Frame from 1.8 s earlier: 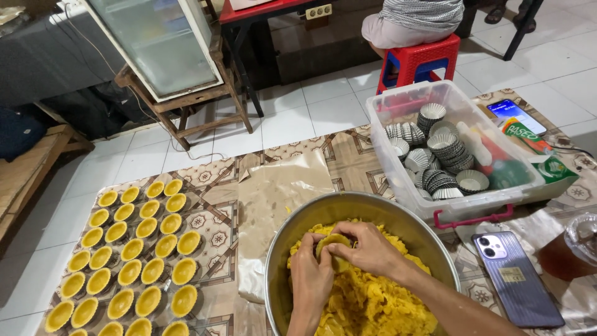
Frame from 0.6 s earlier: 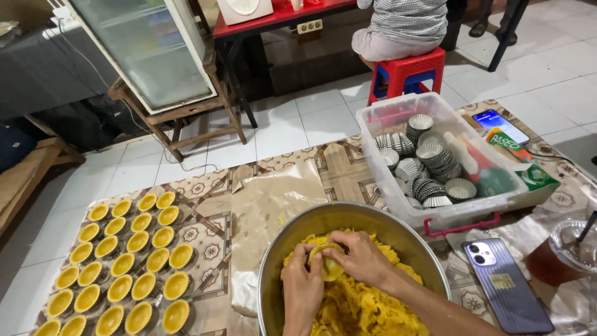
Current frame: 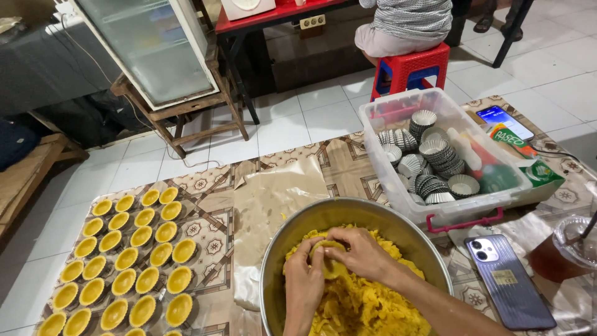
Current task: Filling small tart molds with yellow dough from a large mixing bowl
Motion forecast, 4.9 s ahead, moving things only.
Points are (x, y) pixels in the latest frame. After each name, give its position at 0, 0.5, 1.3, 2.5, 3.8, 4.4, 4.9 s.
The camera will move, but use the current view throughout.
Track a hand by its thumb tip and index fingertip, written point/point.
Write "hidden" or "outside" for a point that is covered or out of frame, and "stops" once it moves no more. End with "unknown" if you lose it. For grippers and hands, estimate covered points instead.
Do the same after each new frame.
dough-lined tart mold: (329, 259) (330, 257) (331, 258) (329, 256) (324, 253) (313, 246) (316, 254)
left hand: (319, 246)/(328, 240) (320, 255)/(326, 248) (320, 249)/(322, 250) (317, 248)/(323, 242) (314, 242)/(315, 240) (307, 235)/(315, 238) (292, 232)/(311, 241)
right hand: (322, 249)/(322, 252) (320, 247)/(323, 250) (324, 250)/(327, 256) (324, 248)/(327, 251) (341, 236)/(330, 231) (325, 244)/(319, 240) (329, 244)/(319, 236)

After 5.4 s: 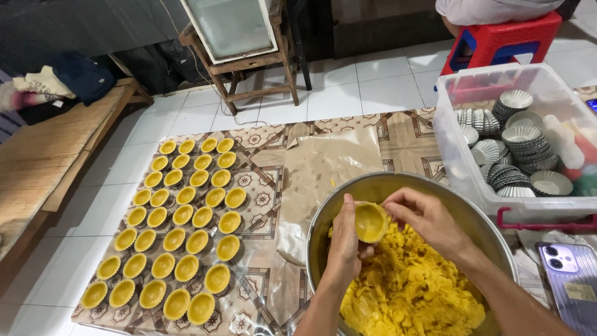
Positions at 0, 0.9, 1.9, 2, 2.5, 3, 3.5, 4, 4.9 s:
dough-lined tart mold: (369, 222) (375, 219) (381, 225) stops
left hand: (347, 196)/(369, 210) (371, 209)/(373, 208) (372, 215)/(378, 212) (376, 216)/(385, 209) (375, 221)/(380, 216) (376, 220)/(380, 212) (374, 219)/(379, 218) (373, 220)/(376, 217) (377, 223)/(380, 215)
right hand: (389, 209)/(384, 211) (388, 213)/(385, 214) (382, 222)/(375, 214) (383, 220)/(379, 216) (382, 222)/(379, 219) (382, 217)/(378, 216) (380, 219)/(376, 216) stops

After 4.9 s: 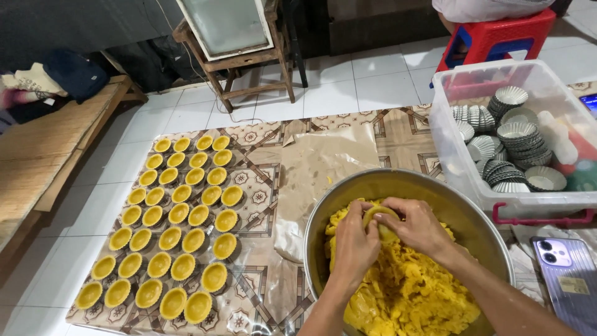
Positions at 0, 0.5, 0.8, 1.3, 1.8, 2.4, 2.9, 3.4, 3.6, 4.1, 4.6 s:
left hand: (373, 221)/(376, 212) (367, 224)/(372, 215) (366, 225)/(373, 215) (367, 223)/(373, 219) (366, 215)/(368, 218) (368, 216)/(371, 216) (372, 214)/(376, 217) (367, 211)/(369, 213) (364, 212)/(365, 215) (368, 210)/(369, 213) (365, 206)/(367, 208)

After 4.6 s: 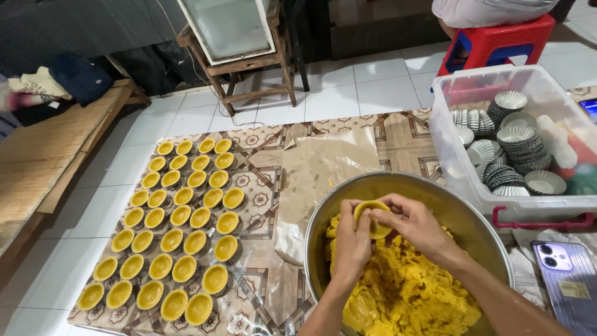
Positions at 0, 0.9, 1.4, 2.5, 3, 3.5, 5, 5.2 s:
left hand: (366, 208)/(368, 211) (376, 208)/(381, 208) (347, 196)/(354, 200) (357, 197)/(373, 199) (346, 198)/(359, 201) (351, 196)/(370, 207) (369, 213)/(371, 210) (363, 213)/(368, 211)
right hand: (373, 215)/(367, 213) (380, 216)/(377, 207) (373, 219)/(363, 204) (379, 211)/(372, 208) (378, 219)/(368, 210) (388, 203)/(377, 210) (378, 216)/(375, 221) (376, 220)/(373, 219)

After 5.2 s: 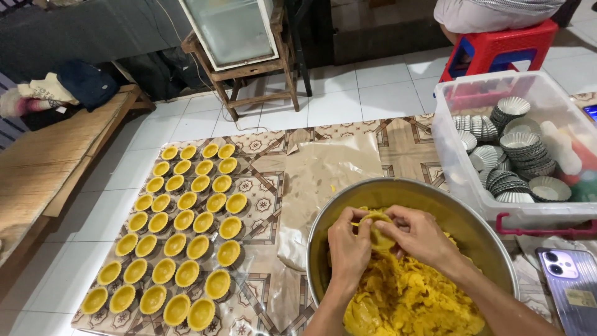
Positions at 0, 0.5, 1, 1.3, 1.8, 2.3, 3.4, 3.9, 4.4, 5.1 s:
left hand: (366, 220)/(371, 217) (375, 222)/(373, 215) (372, 222)/(375, 220) (370, 226)/(378, 219) (374, 224)/(377, 225) (372, 223)/(374, 213) (373, 226)/(381, 227) (376, 227)/(377, 220) (370, 227)/(374, 225) (371, 227)/(377, 222)

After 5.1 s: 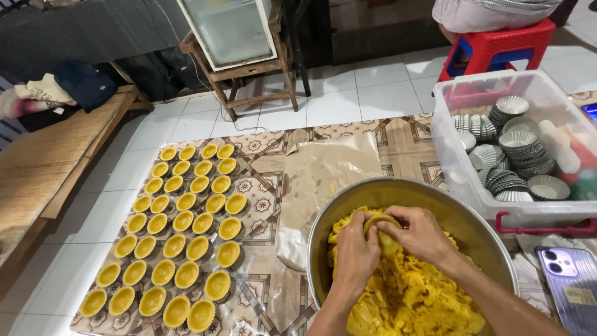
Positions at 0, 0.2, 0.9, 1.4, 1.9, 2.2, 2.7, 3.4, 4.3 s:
left hand: (372, 227)/(378, 222) (371, 225)/(373, 225) (371, 221)/(375, 224) (374, 223)/(376, 225) (373, 221)/(375, 221) (372, 220)/(374, 221) (374, 223)/(382, 221) (361, 205)/(372, 221) (354, 201)/(363, 211)
right hand: (378, 226)/(373, 220) (379, 225)/(373, 223) (375, 225)/(369, 220) (379, 226)/(374, 224) (380, 225)/(377, 227) (381, 225)/(378, 226) (378, 228)/(374, 223) (374, 227)/(370, 216) (388, 213)/(387, 213)

